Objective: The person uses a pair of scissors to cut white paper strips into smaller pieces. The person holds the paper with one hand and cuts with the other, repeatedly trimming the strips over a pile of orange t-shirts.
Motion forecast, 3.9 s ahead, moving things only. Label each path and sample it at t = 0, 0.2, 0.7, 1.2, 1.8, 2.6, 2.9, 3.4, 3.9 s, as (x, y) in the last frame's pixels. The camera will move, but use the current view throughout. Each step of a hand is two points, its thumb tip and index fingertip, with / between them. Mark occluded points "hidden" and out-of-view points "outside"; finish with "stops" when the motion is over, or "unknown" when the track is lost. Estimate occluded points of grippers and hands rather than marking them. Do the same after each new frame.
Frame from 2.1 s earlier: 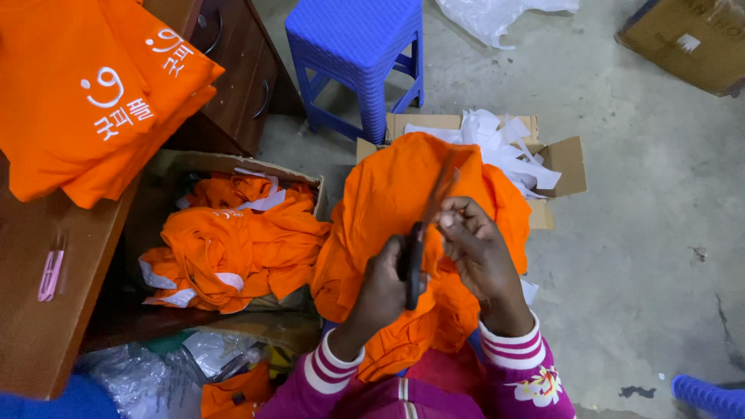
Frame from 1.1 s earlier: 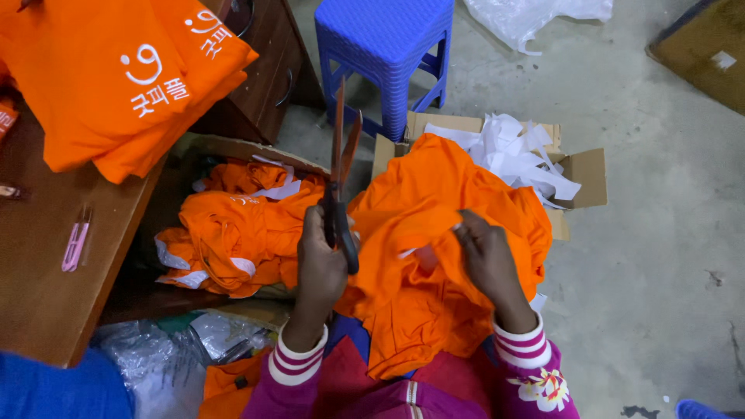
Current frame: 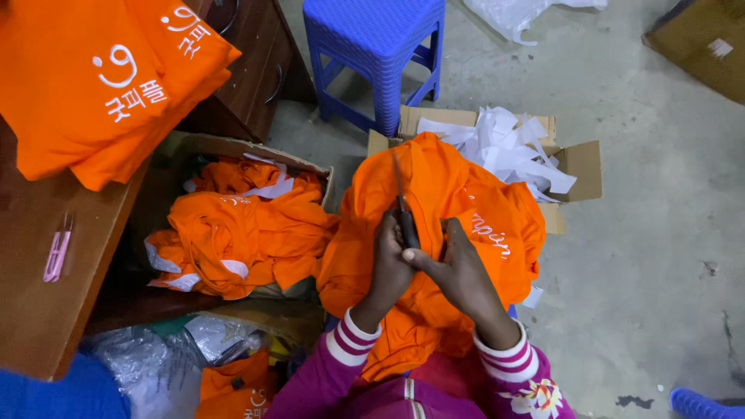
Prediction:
black-handled scissors: (402, 203) (376, 207) (342, 212) (309, 211) (401, 223) (315, 203) (312, 208) (353, 222) (334, 221)
orange t-shirt with white backing: (407, 221) (412, 234) (406, 246) (418, 236) (419, 222) (410, 226) (405, 229) (419, 233) (398, 226)
wide white paper piece: (395, 271) (400, 274) (413, 283) (415, 231) (429, 198) (376, 219) (372, 217) (408, 204) (409, 238)
left hand: (434, 245)/(413, 231) (416, 244)/(402, 230) (391, 256)/(379, 232) (371, 244)/(352, 230) (421, 277)/(410, 254) (374, 256)/(352, 230) (387, 264)/(370, 223) (399, 269)/(386, 237) (385, 263)/(381, 255)
right hand: (409, 262)/(439, 239) (402, 265)/(417, 244) (436, 274)/(420, 278) (445, 245)/(443, 234) (455, 210)/(445, 181) (494, 256)/(490, 235) (431, 271)/(446, 244) (488, 241)/(469, 242) (470, 279)/(477, 268)

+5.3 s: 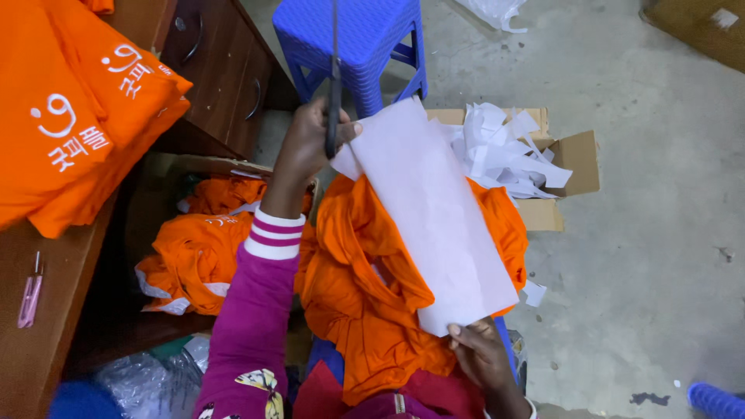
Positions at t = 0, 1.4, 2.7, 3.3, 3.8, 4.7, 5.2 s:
black-handled scissors: (335, 68) (333, 405) (388, 300) (380, 279) (381, 277) (368, 219) (330, 198)
orange t-shirt with white backing: (378, 239) (354, 242) (358, 235) (355, 232) (353, 233) (346, 229) (343, 235)
wide white paper piece: (436, 215) (421, 252) (434, 246) (428, 244) (426, 246) (416, 256) (395, 248)
left hand: (365, 136)/(348, 132) outside (397, 371)/(404, 377) (390, 346)/(400, 349) (389, 354)/(395, 344) (385, 280)/(400, 261) (368, 249)/(373, 217)
right hand: (451, 333)/(457, 346) (422, 322)/(427, 302) (422, 348)/(418, 329) (423, 346)/(429, 320) (422, 345)/(428, 321) (426, 351)/(443, 322) (432, 353)/(420, 336)

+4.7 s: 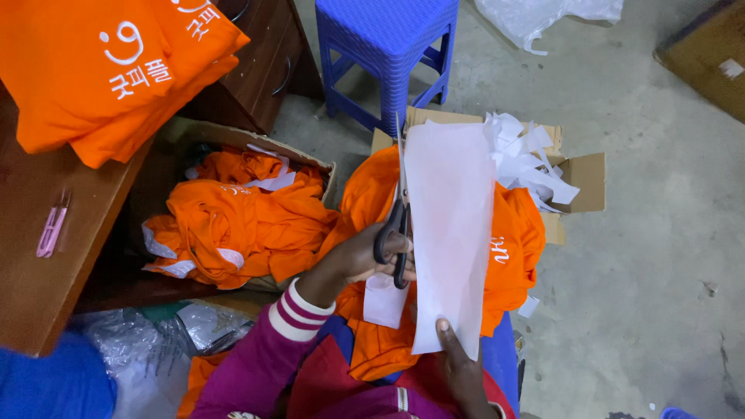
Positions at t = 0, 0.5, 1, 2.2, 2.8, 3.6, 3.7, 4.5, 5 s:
black-handled scissors: (404, 193) (374, 165) (222, 172) (326, 244) (330, 231) (368, 341) (370, 333) (377, 322) (355, 318)
orange t-shirt with white backing: (375, 204) (364, 213) (380, 217) (389, 213) (390, 212) (383, 216) (381, 217) (388, 220) (394, 227)
wide white paper piece: (449, 233) (430, 223) (281, 169) (236, 150) stops
thin white paper strip: hidden hidden (418, 224) (444, 253) (414, 230) (443, 239) (441, 238) (432, 260) (446, 270)
left hand: (416, 252)/(427, 240) (406, 219)/(411, 191) (257, 170)/(251, 178) (373, 294)/(341, 305) (362, 285)/(345, 276) (351, 388)/(348, 388) (354, 383)/(349, 381) (352, 363)/(350, 353) (312, 355)/(313, 338)
right hand: (443, 328)/(457, 306) (439, 337)/(430, 319) (426, 314)/(426, 315) (513, 203)/(518, 209) (392, 279)/(391, 252) (448, 263)/(439, 275) (445, 268)/(432, 269) (422, 317)/(414, 318) (484, 305)/(444, 297)

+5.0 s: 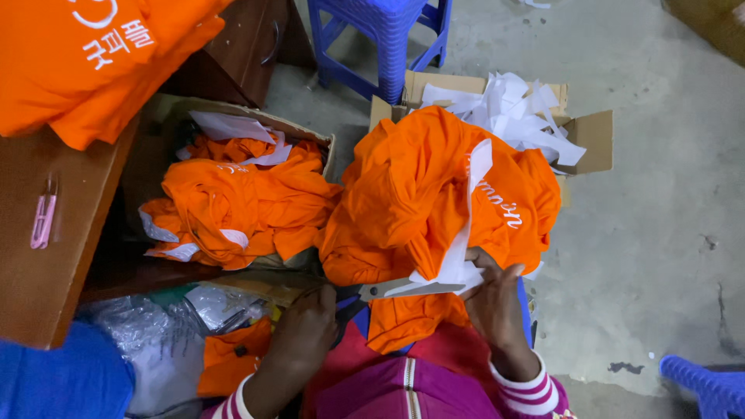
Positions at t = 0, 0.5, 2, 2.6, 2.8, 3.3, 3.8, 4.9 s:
black-handled scissors: (370, 292) (385, 338) (426, 275) (422, 280) (420, 282) (414, 298) (414, 303) (261, 142)
orange t-shirt with white backing: (407, 198) (410, 209) (398, 223) (403, 229) (404, 228) (405, 238) (397, 240) (327, 166)
thin white paper strip: (463, 239) (465, 249) (451, 248) (485, 251) (491, 255) (493, 267) (467, 287) (501, 269)
left hand: (329, 330)/(329, 314) (364, 385)/(355, 371) (417, 345)/(393, 344) (419, 298)/(389, 294) (395, 309)/(381, 291) (379, 340)/(379, 325) (394, 352)/(386, 332) (229, 182)/(226, 172)
right hand: (504, 272)/(462, 266) (454, 289)/(453, 302) (425, 314)/(439, 332) (515, 285)/(496, 280) (501, 263)/(506, 286) (500, 284)/(493, 285) (460, 307)/(454, 304) (526, 277)/(521, 273)

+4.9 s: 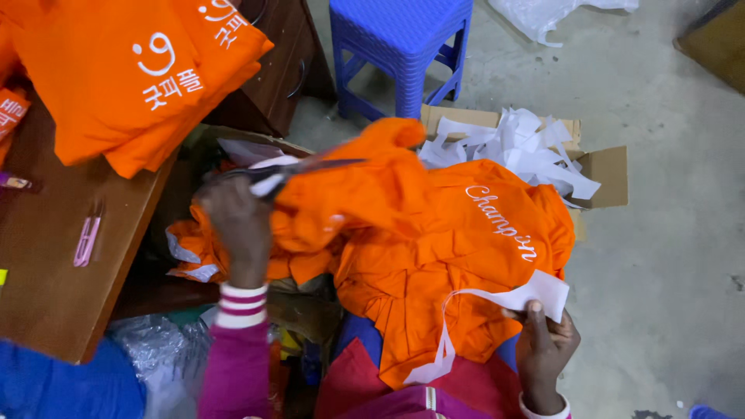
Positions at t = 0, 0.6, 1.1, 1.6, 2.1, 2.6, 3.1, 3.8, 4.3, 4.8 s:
black-handled scissors: (285, 170) (320, 236) (352, 231) (431, 240) (397, 242) (412, 250) (439, 277) (375, 186) (411, 230) (377, 141)
orange t-shirt with white backing: (343, 192) (280, 187) stops
orange Champion t-shirt: (471, 244) (471, 244) (471, 244) (462, 242) (464, 244) (459, 243) (448, 234) (455, 249) (439, 229) (406, 170)
thin white paper strip: (512, 299) (595, 160) (567, 177) (567, 177) (567, 177) (567, 177) hidden hidden hidden hidden
long white paper piece: hidden hidden hidden hidden hidden hidden hidden (444, 279) (462, 232) (501, 231)
left hand: (253, 207)/(251, 197) (329, 265)/(307, 265) (367, 259)/(349, 261) (440, 287)/(424, 283) (426, 285)/(400, 276) (419, 293)/(412, 275) (435, 324)/(432, 307) (384, 225)/(375, 227) (449, 269)/(441, 261) (383, 177)/(366, 173)
right hand: (537, 308)/(533, 304) (628, 171)/(629, 170) (561, 162)/(557, 173) (534, 252)/(549, 249) (418, 345)/(412, 338) (427, 285)/(428, 299) (489, 231)/(479, 210) (477, 294)/(462, 286) (489, 241)/(477, 234) (564, 238)/(548, 222)

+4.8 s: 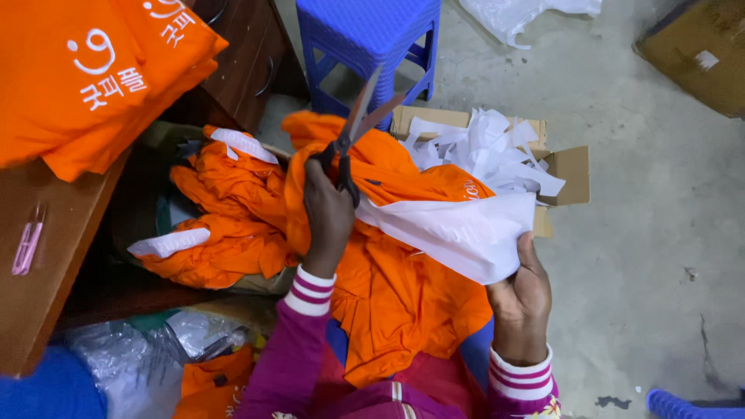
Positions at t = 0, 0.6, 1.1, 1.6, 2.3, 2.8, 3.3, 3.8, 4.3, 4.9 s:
black-handled scissors: (342, 145) (347, 155) (324, 178) (361, 151) (384, 91) (372, 354) (383, 325) (383, 283) (369, 220) (320, 128)
orange Champion t-shirt: (372, 175) (410, 202) (419, 213) (423, 204) (409, 212) (381, 203) (378, 203) (368, 202) (361, 206) (358, 210)
long white paper piece: (466, 233) (451, 231) (428, 234) (463, 198) (460, 220) (442, 210) (438, 218) (417, 212) (403, 225) (410, 211)
left hand: (349, 182)/(332, 178) (372, 203)/(365, 200) (367, 239)/(358, 229) (401, 199)/(374, 178) (405, 143)/(382, 133) (357, 415)/outside (376, 396)/(365, 413) (390, 349)/(379, 361) (378, 264)/(390, 277) (350, 158)/(342, 157)
right hand: (525, 239)/(510, 224) (500, 283)/(500, 279) (484, 291)/(491, 262) (513, 249)/(514, 251) (472, 286)/(459, 270) (443, 271)/(441, 255) (419, 303)/(427, 271) (410, 314)/(413, 311) (411, 318)/(407, 303) (423, 290)/(402, 280)

